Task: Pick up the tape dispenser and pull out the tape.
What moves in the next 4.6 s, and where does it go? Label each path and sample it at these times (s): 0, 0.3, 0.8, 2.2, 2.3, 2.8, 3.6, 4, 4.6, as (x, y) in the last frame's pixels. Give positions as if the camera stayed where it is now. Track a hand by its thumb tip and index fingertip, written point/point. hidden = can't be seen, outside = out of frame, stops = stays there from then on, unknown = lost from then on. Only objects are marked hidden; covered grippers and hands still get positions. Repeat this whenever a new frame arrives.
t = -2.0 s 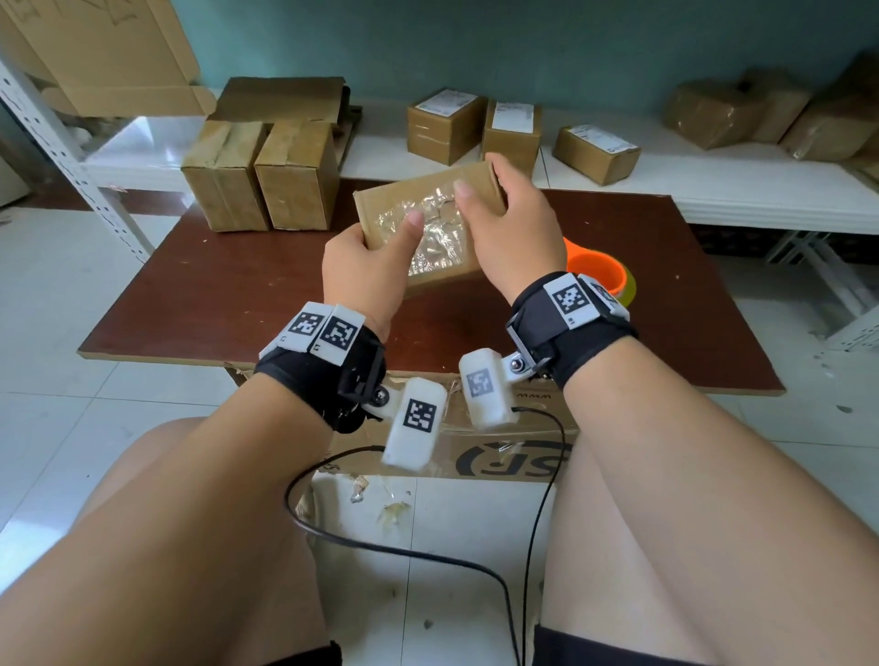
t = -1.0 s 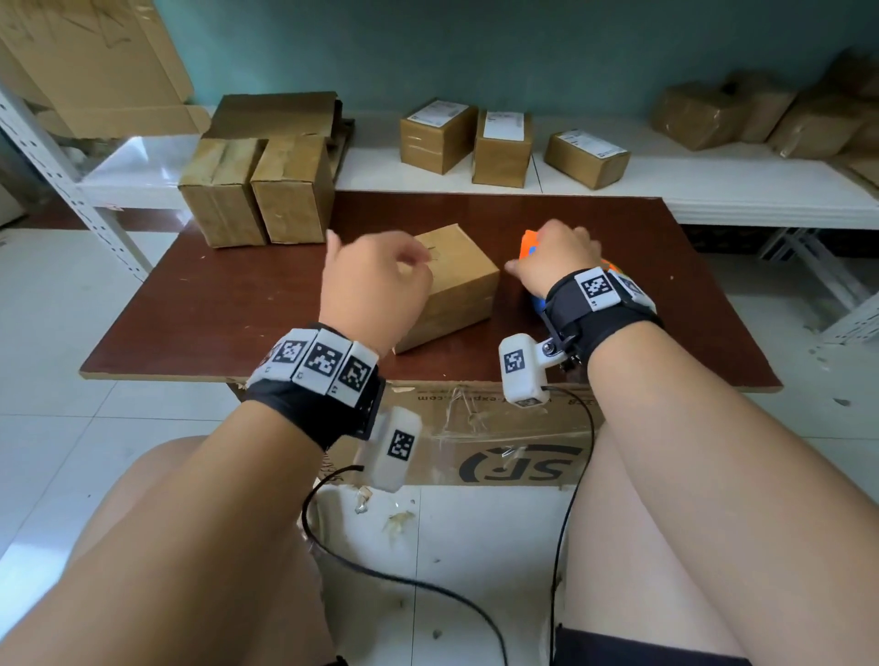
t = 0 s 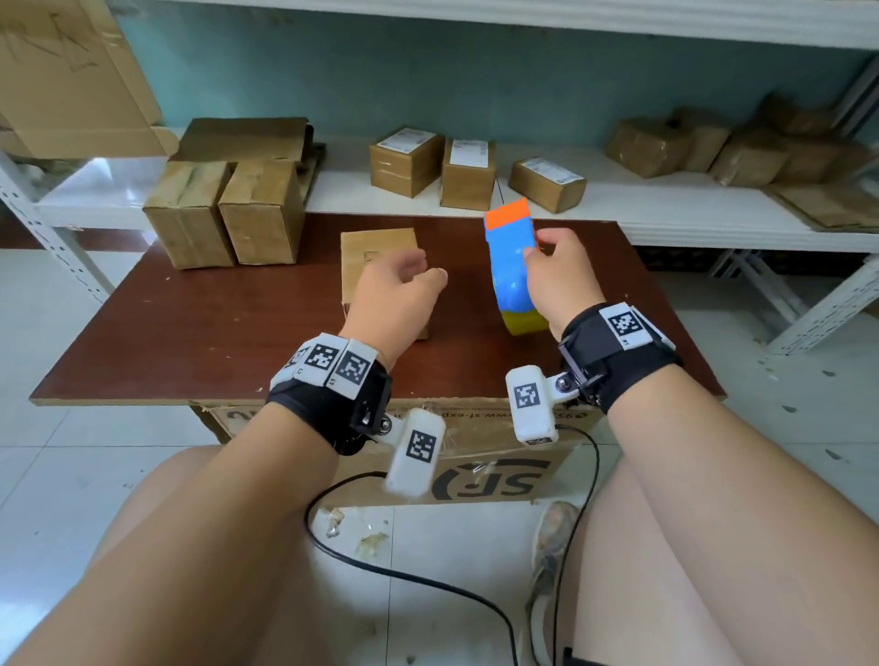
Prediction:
blue and orange tape dispenser: (514, 266) (502, 205) (445, 209) (413, 221) (414, 223) (397, 282) (395, 314) (399, 327) (447, 341)
left hand: (439, 267)/(424, 250) (440, 233)/(419, 239) (364, 218)/(412, 235) (351, 233)/(395, 246) (359, 240)/(381, 240) (362, 228)/(380, 252) (347, 252)/(354, 263) (342, 266)/(355, 281) (348, 274)/(366, 288)
right hand: (533, 245)/(532, 231) (542, 206)/(532, 181) (484, 189)/(452, 192) (384, 237)/(395, 247) (390, 251)/(401, 259) (389, 338)/(451, 320) (398, 325)/(439, 338) (408, 330)/(450, 350) (465, 346)/(497, 363)

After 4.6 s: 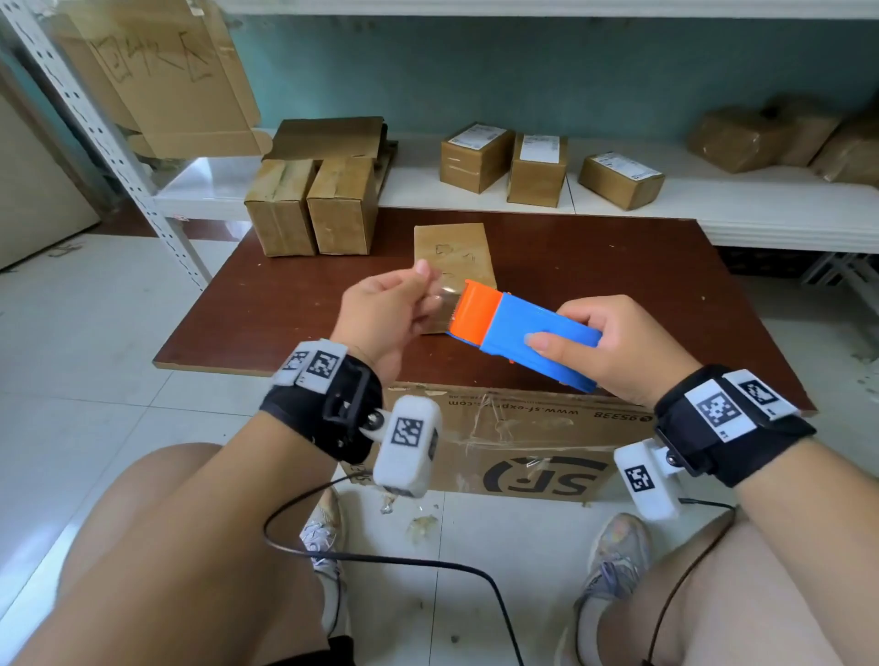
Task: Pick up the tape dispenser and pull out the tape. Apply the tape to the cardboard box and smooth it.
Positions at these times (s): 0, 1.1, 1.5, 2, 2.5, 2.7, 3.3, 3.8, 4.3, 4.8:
blue and orange tape dispenser: (519, 332) (582, 309) (567, 309) (571, 292) (572, 294) (567, 311) (583, 302) stops
strip of clear tape: (448, 293) (476, 262) (518, 278) (538, 283) (520, 306) (499, 302) (447, 293) (442, 295) (444, 247) (446, 228)
left hand: (425, 265)/(440, 279) (386, 218)/(402, 219) (496, 280)/(497, 265) (519, 297)/(528, 283) (503, 282)/(509, 270) (440, 254)/(453, 255) (335, 216)/(348, 214) (341, 223)/(349, 221) (328, 226)/(333, 222) (340, 217)/(342, 217)
right hand: (537, 338)/(566, 358) (578, 304)/(614, 333) (557, 303)/(595, 328) (565, 280)/(594, 307) (544, 280)/(578, 305) (534, 264)/(572, 287) (571, 224)/(507, 318) (527, 346)/(536, 342) (556, 244)/(570, 255) (556, 213)/(559, 220)

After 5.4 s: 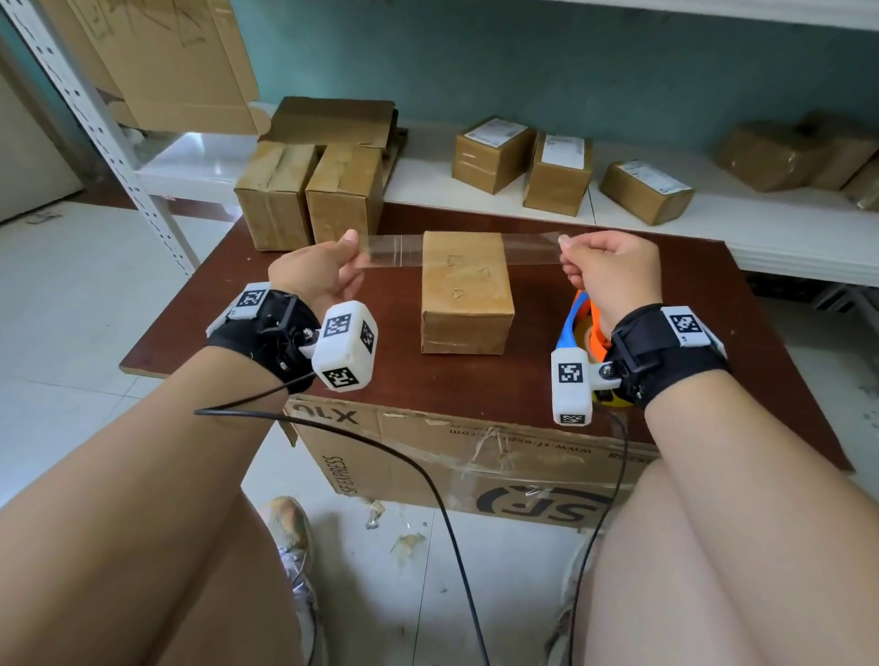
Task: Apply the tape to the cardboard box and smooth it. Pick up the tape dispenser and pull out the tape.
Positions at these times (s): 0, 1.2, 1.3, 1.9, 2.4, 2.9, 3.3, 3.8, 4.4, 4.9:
small brown cardboard box: (466, 291) (466, 291) (466, 291) (466, 291) (466, 291) (466, 291) (472, 295) (472, 278) (435, 305) (467, 317)
blue and orange tape dispenser: (596, 342) (596, 342) (596, 342) (596, 342) (596, 342) (596, 342) (596, 342) (596, 342) (596, 342) (664, 357)
strip of clear tape: (463, 250) (469, 260) (469, 260) (470, 263) (471, 263) (470, 263) (471, 263) (474, 240) (440, 269) (460, 277)
left hand: (357, 232)/(344, 246) (378, 267)/(368, 282) (383, 274)/(373, 286) (398, 291)/(397, 294) (418, 295)/(401, 294) (429, 292)/(410, 295) (425, 296)/(409, 295) (410, 269)/(436, 268) (421, 279)/(384, 264) (429, 288)/(422, 274)
right hand: (567, 237)/(565, 246) (551, 273)/(551, 292) (549, 273)/(553, 296) (535, 284)/(548, 289) (526, 286)/(550, 275) (518, 290)/(543, 281) (524, 299)/(546, 285) (538, 280)/(520, 271) (486, 311)/(490, 292) (577, 339)/(635, 309)

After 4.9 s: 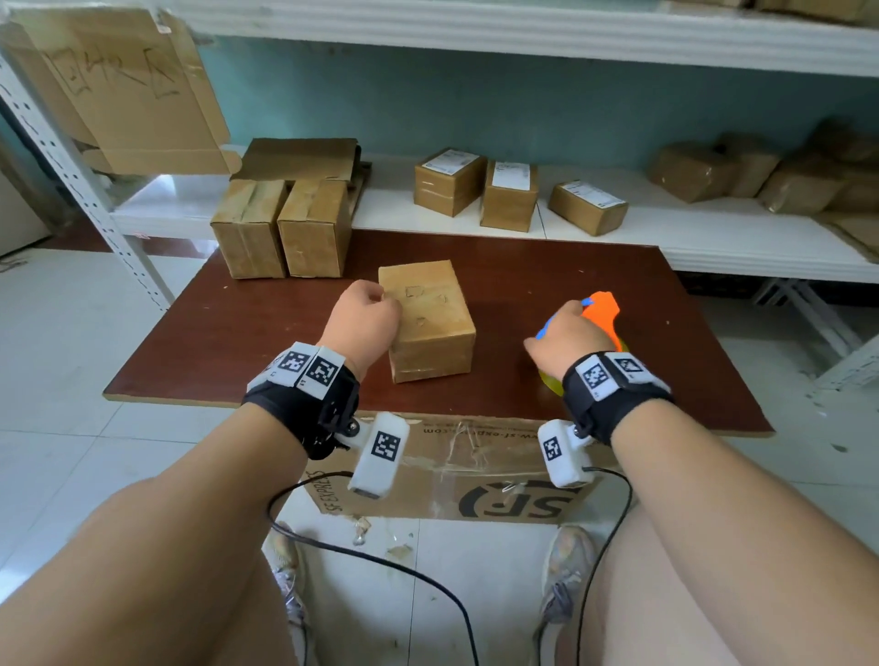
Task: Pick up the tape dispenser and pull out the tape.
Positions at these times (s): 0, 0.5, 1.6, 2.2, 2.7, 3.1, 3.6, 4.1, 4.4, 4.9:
small brown cardboard box: (429, 320) (426, 325) (426, 325) (426, 325) (426, 325) (426, 325) (424, 321) (412, 323) stops
blue and orange tape dispenser: (591, 336) (543, 234) (419, 227) (443, 268) (415, 300) (443, 298) (518, 307) (535, 299) (522, 298) (473, 311)
left hand: (394, 298)/(388, 287) (417, 252)/(408, 243) (363, 227)/(393, 255) (371, 239)/(389, 242) (380, 279)/(385, 268) (414, 273)/(411, 265) (402, 276)/(388, 265) (375, 296)/(370, 300) (374, 317)/(361, 314) (373, 242)/(383, 260)
right hand: (531, 337)/(579, 307) (535, 242)/(554, 214) (404, 254)/(412, 259) (424, 312)/(494, 314) (422, 341)/(496, 330) (434, 341)/(523, 348) (467, 296)/(460, 328) (492, 263)/(476, 281) (490, 248)/(483, 273) (445, 346)/(513, 342)

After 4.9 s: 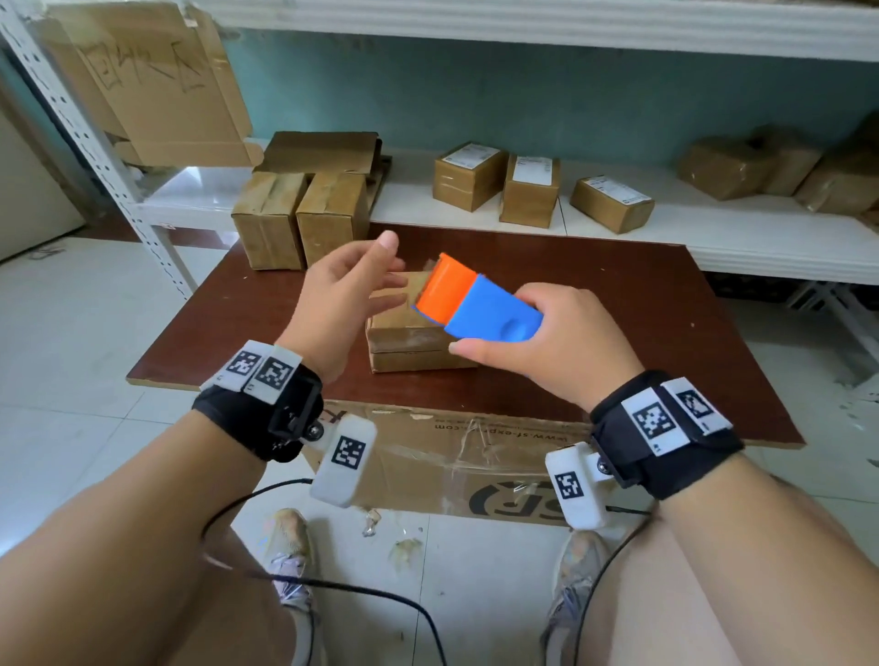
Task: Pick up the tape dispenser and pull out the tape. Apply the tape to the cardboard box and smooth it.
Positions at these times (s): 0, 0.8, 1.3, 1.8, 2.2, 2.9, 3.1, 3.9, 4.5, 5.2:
blue and orange tape dispenser: (478, 305) (451, 323) (437, 321) (438, 323) (461, 331) (520, 364) (528, 361) (572, 338) (555, 299) (587, 331)
strip of clear tape: hidden hidden hidden (381, 304) (388, 309) (403, 332) (415, 332) (434, 302) (499, 295) (515, 355)
left hand: (387, 235)/(397, 254) (402, 286)/(417, 296) (386, 279)/(397, 292) (378, 283)/(389, 300) (366, 277)/(375, 289) (341, 290)/(351, 302) (350, 291)/(360, 297) (329, 265)/(335, 271) (465, 307)/(471, 313) (451, 280)/(452, 293)
right hand: (457, 342)/(528, 340) (438, 361)/(503, 346) (426, 362)/(493, 344) (430, 365)/(490, 346) (456, 371)/(511, 351) (512, 408)/(563, 382) (520, 403)/(567, 377) (556, 372)/(605, 362) (538, 299)/(592, 329) (547, 292)/(613, 290)

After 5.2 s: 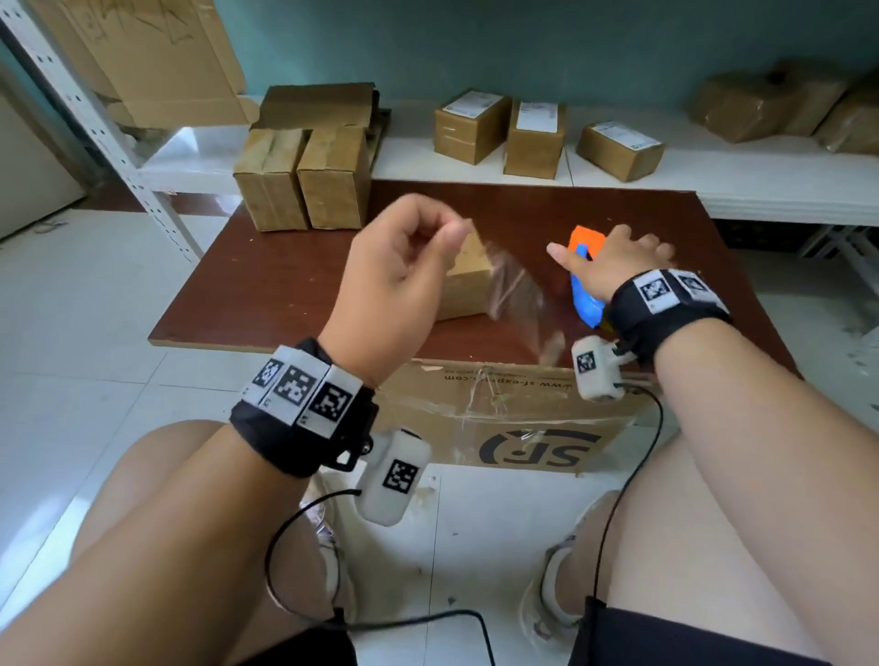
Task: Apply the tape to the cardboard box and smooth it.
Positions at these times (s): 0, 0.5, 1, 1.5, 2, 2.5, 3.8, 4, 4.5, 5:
small brown cardboard box: (446, 272) (446, 272) (446, 272) (446, 272) (446, 272) (446, 272) (446, 272) (446, 272) (426, 267) (422, 266)
blue and orange tape dispenser: (591, 277) (619, 270) stops
strip of clear tape: (519, 295) (423, 284) (351, 267) (419, 216) (427, 230) (424, 244) (428, 247) (428, 247) (424, 250) (421, 251)
left hand: (455, 223)/(456, 237) (360, 201)/(358, 219) (251, 200)/(254, 219) (334, 224)/(326, 222) (348, 241)/(345, 242) (345, 252)/(345, 253) (360, 268)/(355, 266) (362, 272)/(360, 269) (367, 269)/(376, 271) (351, 252)/(362, 272)
right hand: (551, 240)/(618, 236) (408, 285)/(404, 271) (451, 302)/(456, 300) (510, 199)/(512, 205) (504, 197)/(504, 211) (496, 215)/(497, 227) (478, 235)/(478, 251) (478, 234)/(477, 252) (479, 244)/(480, 268) (487, 241)/(487, 272)

